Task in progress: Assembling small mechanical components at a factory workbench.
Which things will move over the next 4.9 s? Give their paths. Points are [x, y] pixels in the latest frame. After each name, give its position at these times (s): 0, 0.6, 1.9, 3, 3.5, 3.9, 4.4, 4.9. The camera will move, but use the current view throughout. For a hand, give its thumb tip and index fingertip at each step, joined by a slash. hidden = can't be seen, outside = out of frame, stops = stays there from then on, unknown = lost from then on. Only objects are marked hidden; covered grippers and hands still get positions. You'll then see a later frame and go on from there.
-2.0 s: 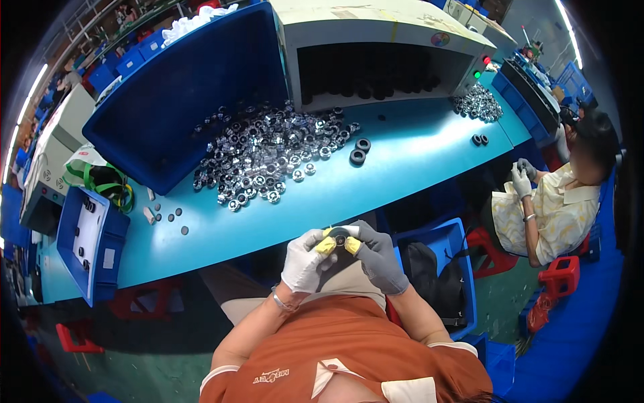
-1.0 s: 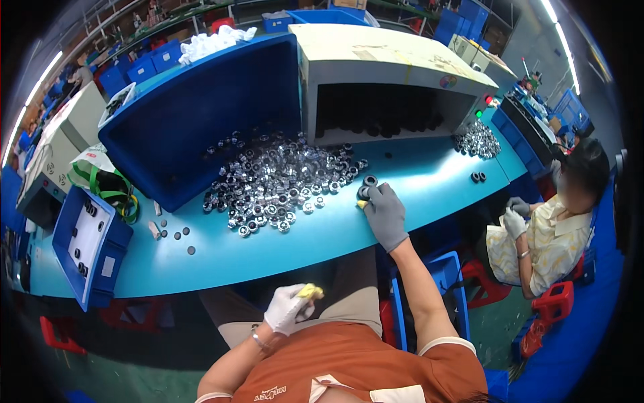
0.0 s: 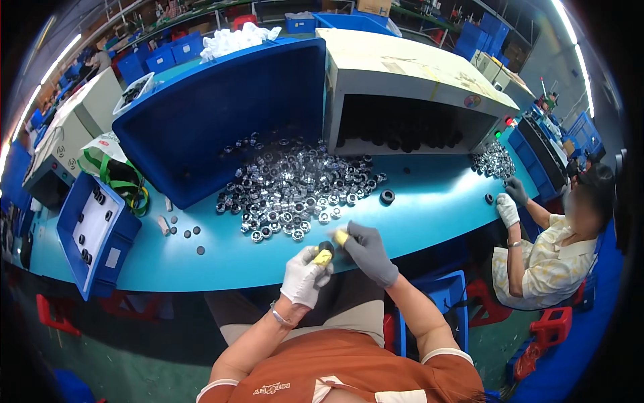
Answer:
black rubber tire: [326, 249] [320, 243] [371, 225] [371, 230] [361, 255] [343, 272] [319, 299] hidden
chrome wheel hub: [324, 218] [326, 242] hidden [369, 231] [359, 254] hidden hidden hidden
left hand: [325, 255]/[325, 252] [315, 248]/[319, 244] [352, 244]/[348, 227] [361, 234]/[369, 227] [344, 262]/[352, 267] [343, 270]/[340, 268] [317, 297]/[320, 299] [335, 312]/[339, 304]
right hand: [341, 239]/[332, 233] [340, 247]/[332, 233] [376, 238]/[370, 224] [378, 237]/[379, 227] [365, 266]/[361, 242] [351, 284]/[345, 255] [376, 251]/[372, 236] [392, 203]/[392, 199]

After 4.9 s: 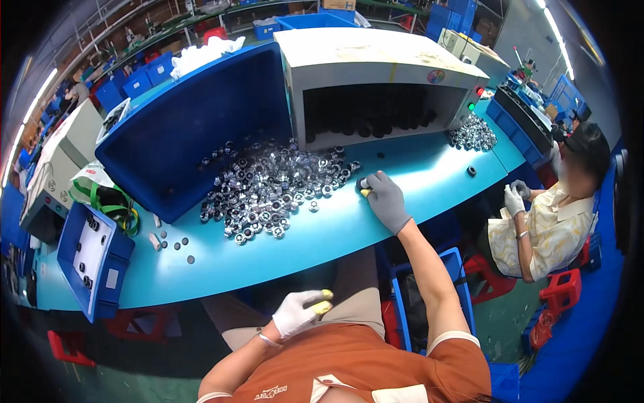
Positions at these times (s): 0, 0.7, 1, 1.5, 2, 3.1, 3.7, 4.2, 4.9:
black rubber tire: [365, 184] [302, 247] [297, 244] [314, 242] [316, 242] [331, 228] [349, 219] [346, 225] [345, 246]
chrome wheel hub: [314, 207] [314, 207] [316, 212] [325, 238] [331, 233] hidden hidden [346, 225] [346, 246]
left hand: [327, 305]/[330, 297] [298, 250]/[303, 249] [289, 247]/[296, 244] [318, 244]/[313, 232] [306, 245]/[314, 243] [330, 228]/[327, 227] [335, 226]/[332, 211] [338, 232]/[340, 225] [330, 251]/[340, 254]
right hand: [369, 190]/[368, 186] [328, 213]/[323, 202] [324, 214]/[320, 208] [332, 244]/[322, 233] [339, 239]/[330, 225] [340, 237]/[337, 222] [359, 228]/[351, 213] [361, 230]/[357, 223] [344, 258]/[340, 231]

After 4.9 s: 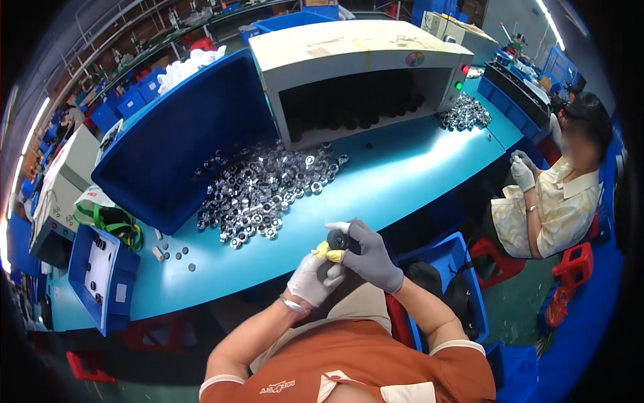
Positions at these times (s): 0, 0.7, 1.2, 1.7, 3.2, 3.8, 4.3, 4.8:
black rubber tire: [338, 240] [318, 290] [320, 290] hidden hidden hidden hidden hidden
black rubber tire: hidden hidden hidden hidden [281, 288] [286, 288] [284, 276] [305, 260]
chrome wheel hub: [271, 233] [271, 233] [271, 233] [271, 233] [291, 264] [290, 285] [287, 275] [307, 260]
left hand: [324, 247]/[335, 249] [313, 286]/[317, 288] [312, 293]/[317, 295] [307, 291]/[311, 291] [276, 293]/[281, 275] [292, 288]/[289, 273] [292, 277]/[286, 264] [315, 260]/[303, 254]
right hand: [338, 252]/[332, 225] [318, 294]/[312, 279] [316, 298]/[316, 288] [318, 285]/[322, 296] [302, 265]/[286, 256] [310, 285]/[288, 274] [302, 277]/[285, 259] [317, 259]/[303, 238]

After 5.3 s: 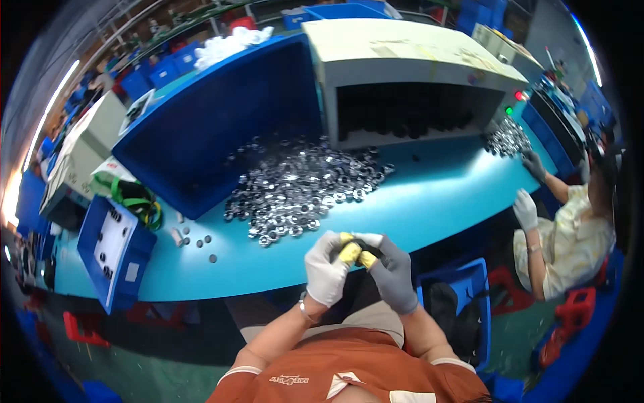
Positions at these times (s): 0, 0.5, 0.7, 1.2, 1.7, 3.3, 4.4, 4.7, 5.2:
black rubber tire: [357, 249] [393, 213] [388, 218] [394, 221] [398, 220] [360, 266] [361, 276] [365, 280] [369, 291]
chrome wheel hub: [367, 248] [376, 231] [379, 224] hidden hidden hidden hidden hidden hidden
left hand: [357, 248]/[353, 243] [382, 226]/[379, 210] [386, 229]/[384, 211] [387, 236]/[390, 231] [388, 235]/[391, 233] [358, 269]/[360, 255] [359, 280]/[360, 268] [363, 285]/[362, 264] [355, 288]/[364, 284]
right hand: [367, 258]/[358, 237] [405, 228]/[399, 209] [404, 228]/[397, 218] [403, 215]/[398, 212] [404, 213]/[400, 214] [370, 270]/[365, 260] [374, 276]/[364, 272] [375, 274]/[364, 278] [369, 302]/[369, 279]

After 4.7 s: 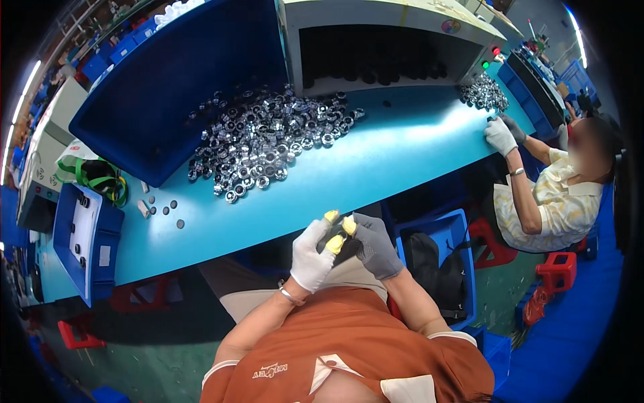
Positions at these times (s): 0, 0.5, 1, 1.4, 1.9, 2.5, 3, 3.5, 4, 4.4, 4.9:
black rubber tire: [340, 230] [345, 241] [336, 245] [335, 247] [331, 242] [330, 249] [332, 245] [333, 250] [333, 249] [288, 270] hidden
left hand: [338, 235]/[335, 212] [330, 240]/[339, 235] [325, 245]/[333, 239] [325, 251]/[329, 239] [328, 244]/[331, 239] [331, 251]/[325, 246] [329, 249]/[332, 245] [328, 250]/[331, 252] [323, 247]/[331, 248] [293, 274]/[296, 263] [284, 253]/[297, 233]
right hand: [350, 222]/[339, 228] [346, 253]/[344, 228] [337, 253]/[334, 228] [334, 257]/[333, 234] [346, 246]/[336, 232] [348, 256]/[337, 239] [351, 243]/[340, 233] [347, 256]/[336, 239] [345, 249]/[332, 239] [343, 235]/[329, 221] [339, 151]/[336, 143]

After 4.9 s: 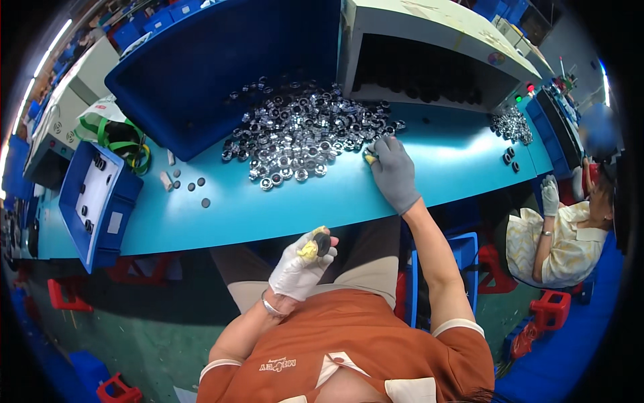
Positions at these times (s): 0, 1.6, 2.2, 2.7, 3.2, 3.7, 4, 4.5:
black rubber tire: [321, 244] [358, 214] [364, 199] [365, 154] [382, 186] [382, 190] [381, 191] [388, 183]
chrome wheel hub: [369, 152] hidden [367, 204] hidden hidden hidden hidden [387, 183]
left hand: [314, 249]/[326, 230] [354, 205]/[363, 198] [374, 203]/[366, 190] [362, 152]/[362, 139] [375, 192]/[377, 175] [372, 201]/[381, 193] [369, 204]/[378, 193] [370, 198]/[380, 189]
right hand: [376, 157]/[375, 149] [367, 211]/[360, 194] [369, 204]/[370, 185] [370, 159]/[372, 152] [394, 198]/[390, 184] [389, 197]/[386, 182] [389, 199]/[385, 186] [388, 195]/[384, 176]

